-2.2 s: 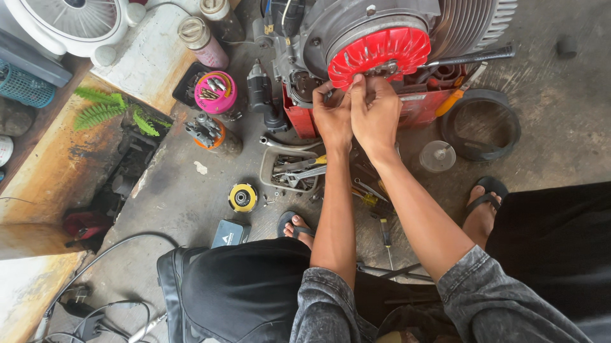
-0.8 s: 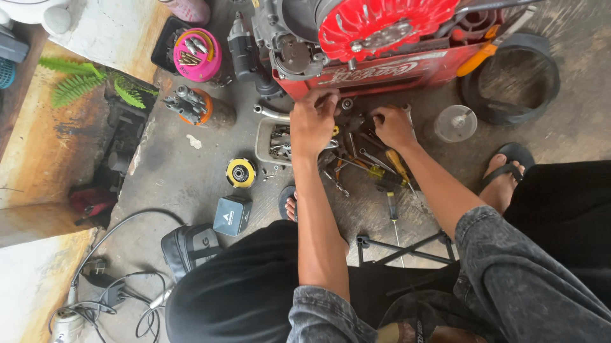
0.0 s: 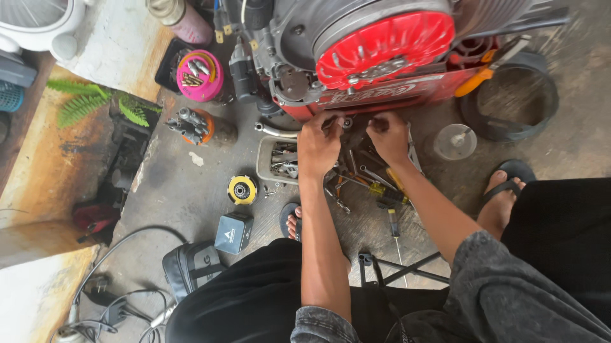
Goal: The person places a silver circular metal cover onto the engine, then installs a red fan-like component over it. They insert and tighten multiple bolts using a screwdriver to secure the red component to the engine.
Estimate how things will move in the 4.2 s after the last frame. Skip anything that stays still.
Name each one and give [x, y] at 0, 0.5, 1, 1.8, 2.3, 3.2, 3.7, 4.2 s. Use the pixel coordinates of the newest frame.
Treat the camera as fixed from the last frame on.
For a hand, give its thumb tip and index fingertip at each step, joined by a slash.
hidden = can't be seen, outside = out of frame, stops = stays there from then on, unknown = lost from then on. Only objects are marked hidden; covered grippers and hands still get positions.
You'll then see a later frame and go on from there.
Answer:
small silver bolt: [372, 123] [408, 109] [411, 112] [422, 89] [419, 69] [415, 63] stops
left hand: [338, 118]/[341, 114] [394, 105]/[398, 109] [402, 97]/[408, 100] [407, 82]/[406, 80] [379, 72]/[361, 69] [378, 71]/[365, 71] stops
right hand: [374, 123]/[375, 118] [411, 112]/[419, 102] [415, 114]/[419, 104] [425, 91]/[432, 80] [421, 79]/[434, 71] [414, 70]/[427, 69] [418, 72]/[429, 65] [412, 71]/[424, 67]

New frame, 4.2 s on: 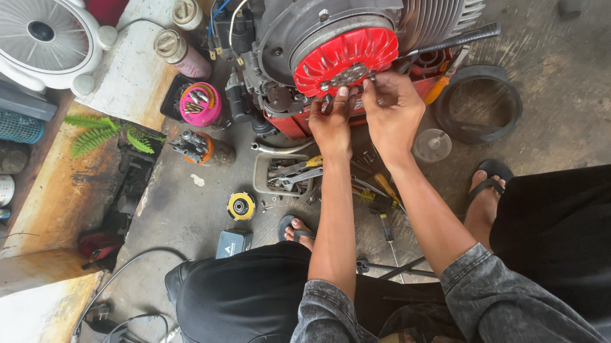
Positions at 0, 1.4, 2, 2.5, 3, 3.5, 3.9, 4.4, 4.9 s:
left hand: [345, 86]/[337, 89] [345, 87]/[336, 87] [344, 88]/[334, 89] [344, 87]/[334, 88] [344, 87]/[333, 89] [345, 87]/[333, 88] [330, 114]/[324, 104] [297, 125]/[301, 120] [293, 126]/[298, 120]
right hand: [368, 82]/[377, 79] [372, 83]/[380, 78] [372, 80]/[376, 79] [369, 79]/[378, 78] [367, 79]/[371, 82] [382, 73]/[361, 97] [375, 124]/[370, 132] [352, 150]/[350, 147] [348, 145]/[346, 148]

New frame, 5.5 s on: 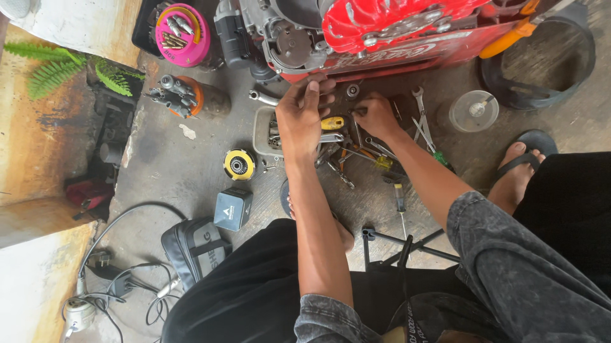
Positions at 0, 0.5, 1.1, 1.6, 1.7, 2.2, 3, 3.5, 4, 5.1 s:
green and black screwdriver: [435, 152] [435, 152] [435, 152] [435, 152] [435, 152] [435, 154] [434, 157] [447, 153] [447, 156] [426, 146]
small silver bolt: hidden [369, 105] [388, 97] [393, 122] [399, 119] [384, 112] [388, 100] [379, 82] [384, 79] [390, 35]
left hand: [314, 84]/[322, 76] [314, 80]/[323, 76] [388, 98]/[385, 91] [390, 114]/[385, 105] [393, 117]/[389, 106] [377, 111]/[380, 105] [386, 96]/[382, 90] [374, 78]/[377, 74] [380, 75]/[383, 70] [386, 47]/[390, 41]
right hand: [352, 115]/[354, 107] [365, 109]/[364, 105] [388, 103]/[390, 87] [395, 126]/[394, 115] [403, 123]/[405, 117] [406, 152]/[408, 152] [425, 175]/[435, 145] [444, 168]/[446, 146] [444, 173]/[447, 152] [432, 163]/[423, 139]

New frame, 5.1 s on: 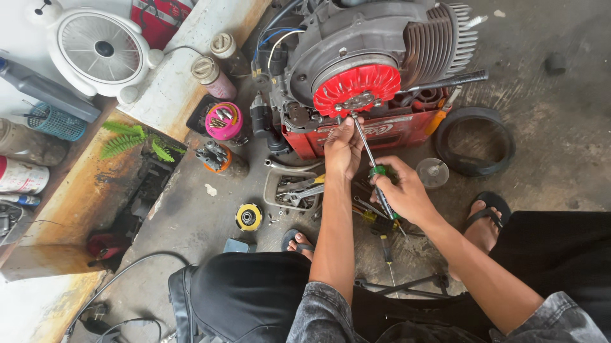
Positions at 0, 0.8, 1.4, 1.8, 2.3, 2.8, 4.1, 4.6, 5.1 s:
green and black screwdriver: [375, 169] [367, 164] [362, 166] [360, 166] [364, 166] [363, 165] [379, 159] stops
left hand: [351, 120]/[354, 118] [351, 113]/[355, 119] [354, 117]/[362, 114] [356, 124]/[363, 121] [355, 122]/[363, 123] [362, 129]/[362, 129] [380, 120]/[384, 119] stops
right hand: [378, 177]/[373, 164] [364, 176]/[367, 161] [357, 173]/[362, 161] [362, 169]/[362, 164] [368, 168]/[361, 170] [370, 168]/[359, 174] [379, 167]/[368, 167] [382, 165]/[370, 165] [389, 157]/[368, 167]

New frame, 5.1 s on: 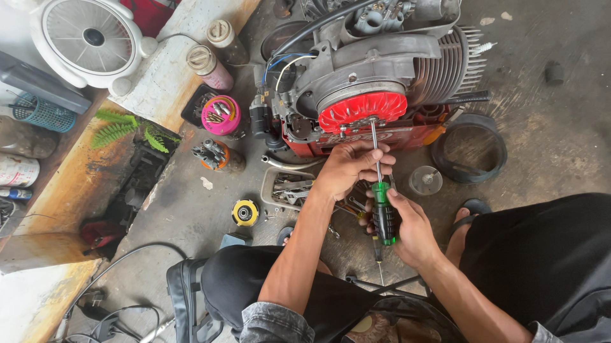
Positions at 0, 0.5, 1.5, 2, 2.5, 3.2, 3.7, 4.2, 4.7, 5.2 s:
green and black screwdriver: [380, 184] [383, 183] [382, 182] [379, 182] [383, 181] [379, 181] [380, 181] [368, 190] [359, 190] [358, 187]
left hand: [381, 152]/[386, 148] [386, 151]/[384, 149] [383, 152]/[386, 148] [382, 150]/[383, 146] [383, 149]/[384, 146] [381, 146]/[382, 144] [380, 146]/[384, 145] [369, 158]/[374, 158] [355, 157]/[362, 155] [356, 155]/[360, 150]
right hand: [390, 189]/[368, 193] [397, 192]/[378, 194] [397, 193]/[372, 197] [394, 195]/[369, 197] [402, 192]/[370, 194] [394, 198]/[366, 196] [394, 196]/[371, 197] [379, 205]/[363, 205] [367, 203]/[355, 202] [365, 204]/[356, 202]

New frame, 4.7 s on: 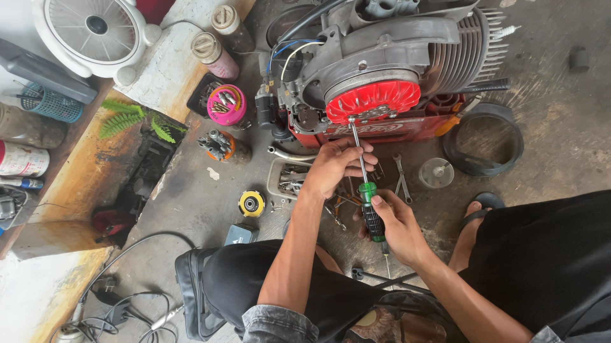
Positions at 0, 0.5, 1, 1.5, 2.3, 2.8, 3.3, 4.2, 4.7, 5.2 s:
green and black screwdriver: [367, 184] [366, 181] [359, 180] [359, 179] [358, 178] [362, 179] [364, 178] [363, 179] [371, 183] [398, 178]
left hand: [363, 150]/[371, 147] [364, 148]/[369, 143] [365, 150]/[364, 152] [362, 151]/[367, 151] [364, 141]/[366, 144] [336, 112]/[349, 121] stops
right hand: [376, 198]/[363, 196] [373, 198]/[364, 196] [360, 207]/[363, 197] [369, 200]/[355, 192] [373, 199]/[348, 199] [378, 194]/[353, 193] [373, 198]/[360, 196] [382, 189]/[354, 189] [379, 201]/[363, 197] [402, 195]/[390, 191]

